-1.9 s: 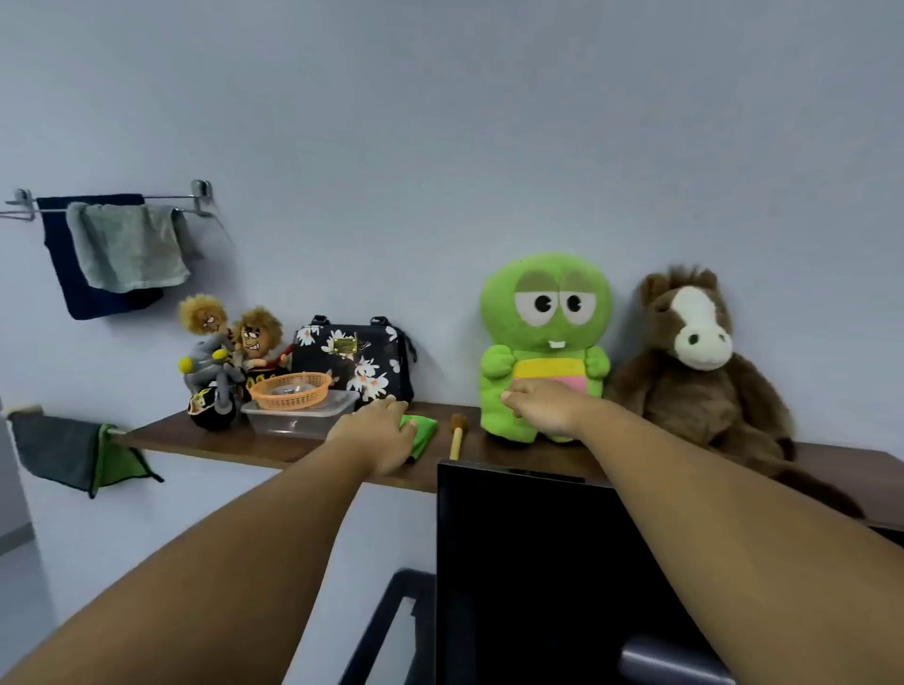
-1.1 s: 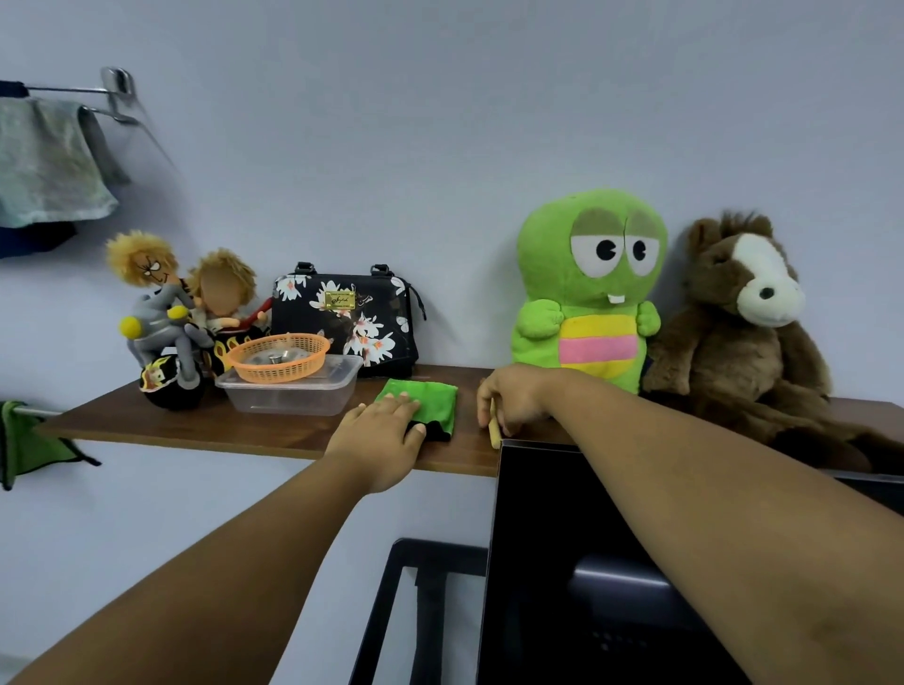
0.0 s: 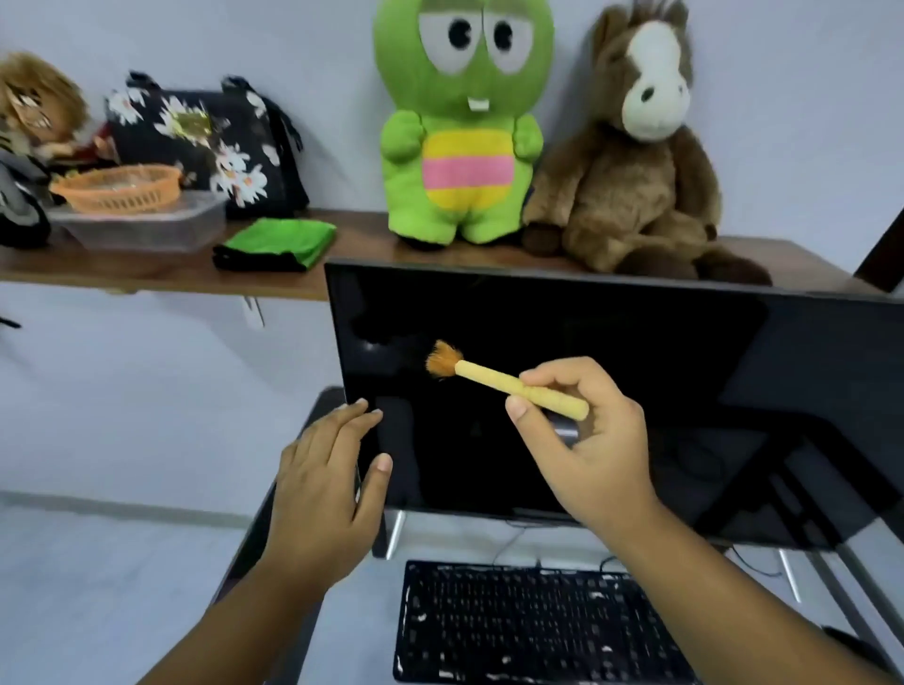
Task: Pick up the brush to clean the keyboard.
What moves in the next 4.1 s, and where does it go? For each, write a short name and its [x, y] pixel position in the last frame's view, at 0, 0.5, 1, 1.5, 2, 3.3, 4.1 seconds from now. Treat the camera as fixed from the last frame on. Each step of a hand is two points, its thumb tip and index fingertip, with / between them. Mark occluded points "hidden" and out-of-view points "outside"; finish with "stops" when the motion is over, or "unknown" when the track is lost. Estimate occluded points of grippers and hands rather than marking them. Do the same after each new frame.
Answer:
wooden-handled brush: [508, 384] [508, 565] [458, 584] [466, 596] [482, 607] [614, 604] [667, 635]
left hand: [381, 452]/[381, 412] [416, 595]/[404, 559] [428, 655]/[430, 604] [426, 672]/[428, 612] [431, 662]/[425, 612] [533, 668]/[511, 602] [571, 675]/[543, 607]
right hand: [517, 398]/[525, 385] [516, 564]/[534, 576] [460, 590]/[456, 584] [468, 604]/[468, 591] [485, 621]/[484, 608] [611, 616]/[610, 606] [671, 654]/[672, 645]

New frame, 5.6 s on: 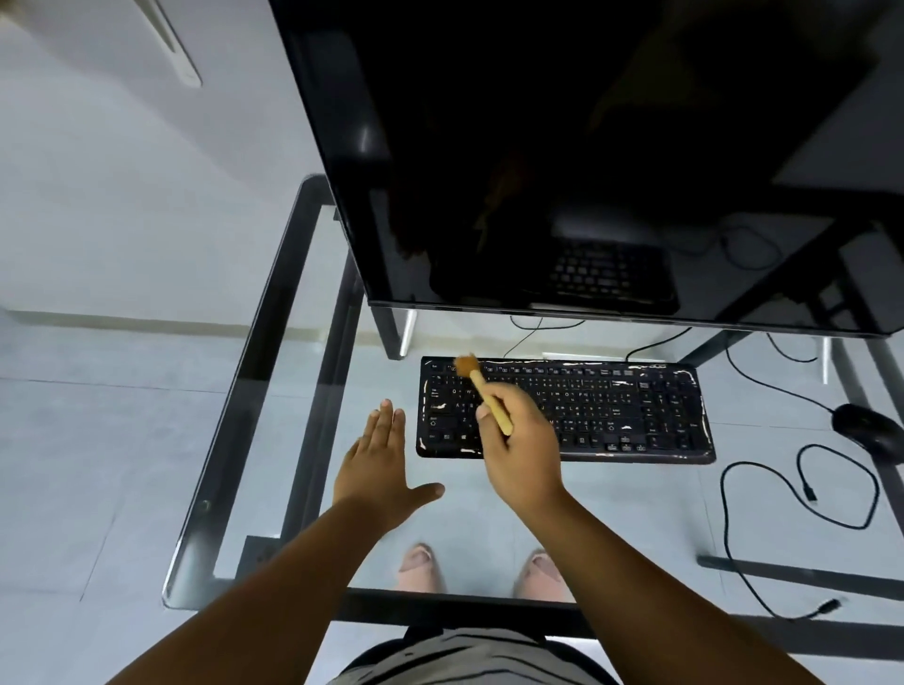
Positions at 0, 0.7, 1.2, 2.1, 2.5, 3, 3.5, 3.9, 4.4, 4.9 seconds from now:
wooden-handled brush: [484, 393] [496, 426] [490, 439] [531, 432] [537, 415] [553, 444] [568, 425] [610, 424] [630, 434] [596, 464]
left hand: [443, 477]/[394, 401] [439, 479]/[395, 405] [433, 483]/[396, 408] [426, 466]/[402, 405] [476, 485]/[457, 421] [479, 486]/[455, 419] [504, 481]/[476, 414] [527, 477]/[494, 409] [542, 474]/[508, 407] [548, 475]/[507, 408]
right hand: [482, 408]/[480, 389] [495, 441]/[494, 432] [489, 449]/[494, 444] [530, 438]/[533, 439] [533, 428]/[534, 416] [554, 456]/[553, 451] [570, 441]/[568, 426] [604, 439]/[606, 425] [627, 448]/[625, 436] [602, 476]/[597, 465]

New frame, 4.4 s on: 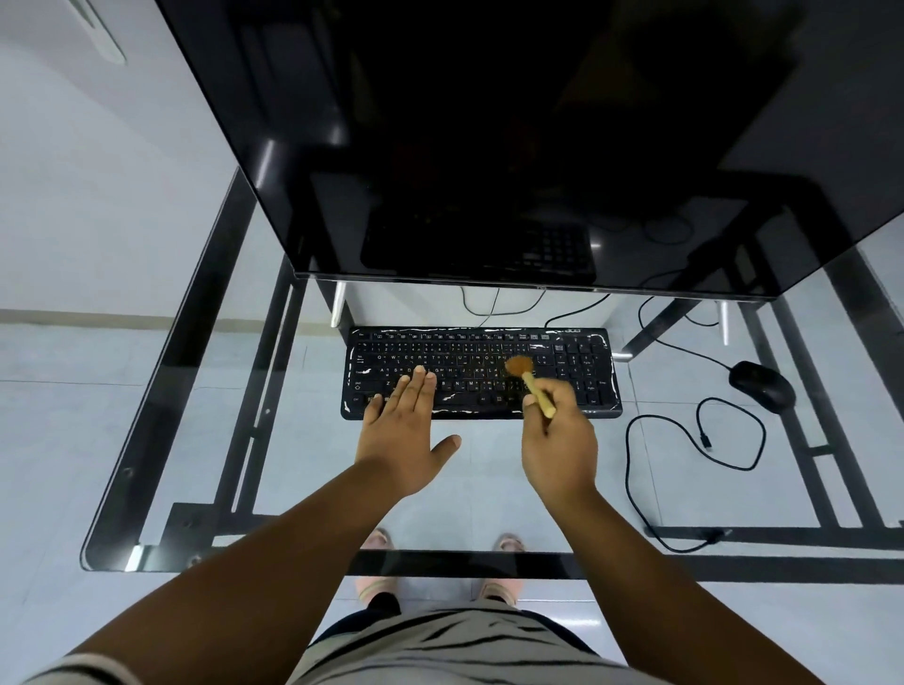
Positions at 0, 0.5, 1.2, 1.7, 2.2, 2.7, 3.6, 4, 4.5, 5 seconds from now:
wooden-handled brush: [533, 386] [500, 413] [528, 408] [578, 377] [608, 396] [586, 415] [620, 384] [619, 369] [600, 359] [468, 453]
left hand: [456, 428]/[427, 368] [463, 429]/[426, 370] [479, 434]/[440, 366] [496, 432]/[465, 368] [510, 433]/[483, 370] [516, 436]/[486, 371] [535, 427]/[505, 363] [530, 424]/[501, 363] [499, 406]/[482, 360] [397, 409]/[389, 374]
right hand: [530, 398]/[529, 388] [504, 423]/[501, 413] [533, 419]/[531, 413] [575, 390]/[573, 375] [606, 407]/[604, 395] [593, 432]/[584, 415] [619, 399]/[615, 386] [614, 384]/[609, 365] [610, 396]/[599, 395] [506, 462]/[492, 452]

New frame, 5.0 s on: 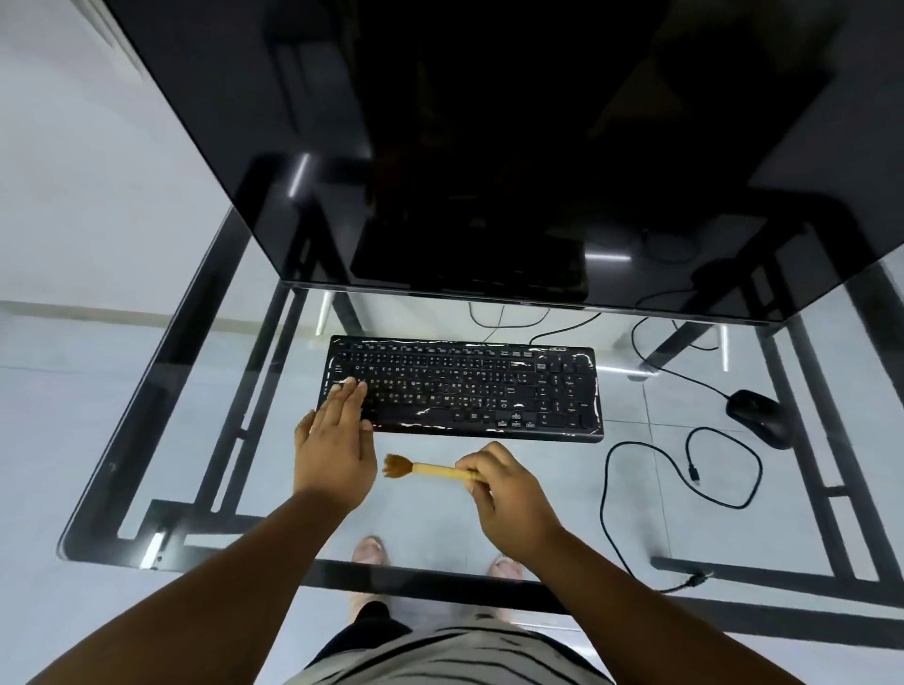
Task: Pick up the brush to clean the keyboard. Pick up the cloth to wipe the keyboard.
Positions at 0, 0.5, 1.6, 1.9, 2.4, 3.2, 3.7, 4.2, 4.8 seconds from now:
wooden-handled brush: [435, 470] [411, 477] hidden hidden hidden hidden hidden [419, 482] [419, 482]
green and black cloth: hidden hidden outside outside outside outside outside [434, 304] [411, 371]
left hand: [362, 421]/[361, 385] [345, 419]/[338, 383] outside outside outside outside outside [304, 314]/[289, 259] [336, 387]/[335, 348]
right hand: [472, 482]/[460, 471] [434, 483]/[429, 468] outside outside outside outside outside [463, 336]/[438, 285] [382, 399]/[401, 354]

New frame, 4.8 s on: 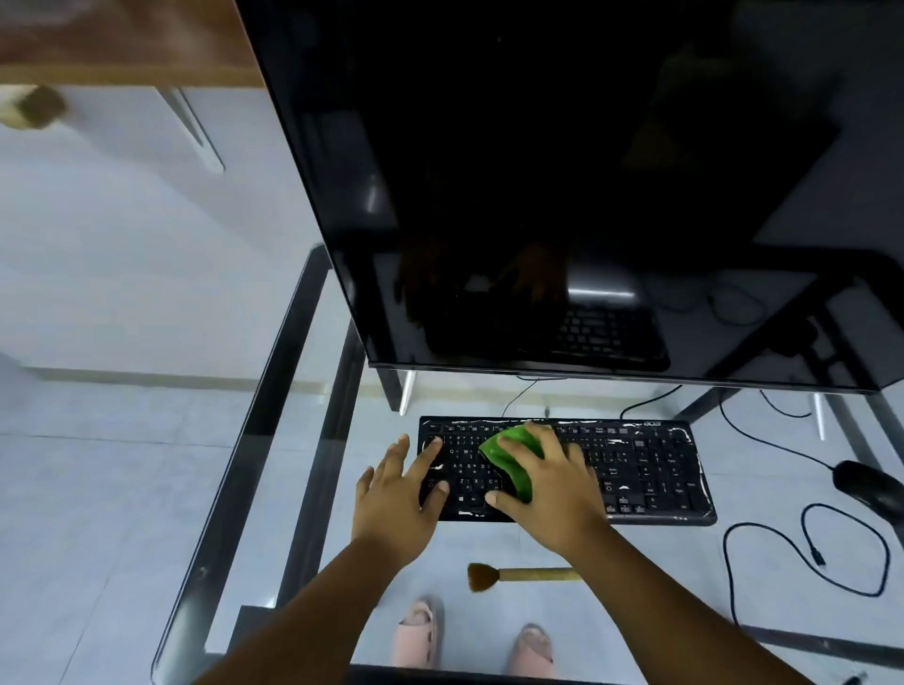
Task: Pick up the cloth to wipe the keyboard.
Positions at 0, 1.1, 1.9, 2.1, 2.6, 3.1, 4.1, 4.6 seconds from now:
green and black cloth: [510, 455] [493, 422] [486, 425] [462, 418] [436, 433] [438, 424] [448, 503] [463, 501]
left hand: [441, 478]/[434, 434] [437, 472]/[432, 429] [435, 472]/[425, 426] [435, 474]/[410, 423] [411, 528]/[390, 435] [405, 528]/[390, 431] [403, 534]/[389, 437] [400, 534]/[389, 440]
right hand: [492, 490]/[502, 438] [507, 438]/[483, 411] [502, 440]/[471, 417] [480, 438]/[447, 411] [452, 440]/[419, 434] [455, 440]/[422, 425] [472, 518]/[433, 524] [484, 522]/[448, 525]

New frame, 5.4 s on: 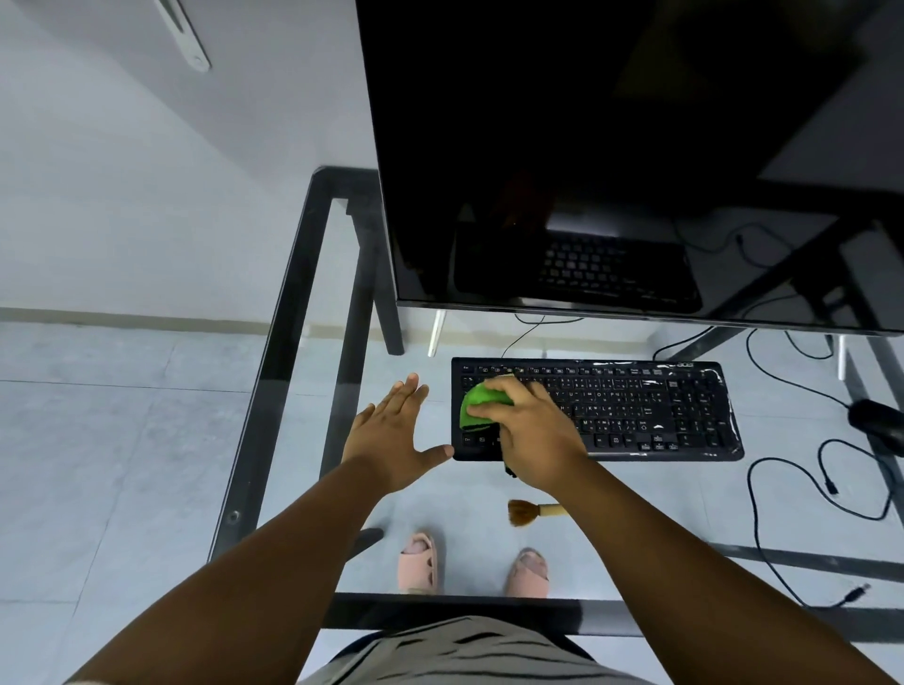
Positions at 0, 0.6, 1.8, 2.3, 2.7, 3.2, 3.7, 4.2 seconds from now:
green and black cloth: [483, 407] [528, 414] [591, 444] [662, 445] [690, 454] [716, 468] [729, 443] [722, 411]
left hand: [449, 442]/[423, 379] [447, 432]/[423, 379] [450, 442]/[452, 390] [509, 449]/[511, 395] [569, 456]/[556, 405] [617, 457]/[575, 397] [635, 455]/[590, 386] [626, 454]/[624, 389]
right hand: [509, 424]/[469, 406] [551, 430]/[516, 414] [628, 471]/[582, 470] [691, 471]/[650, 454] [712, 484]/[676, 460] [739, 497]/[702, 471] [752, 464]/[729, 434] [746, 428]/[725, 398]

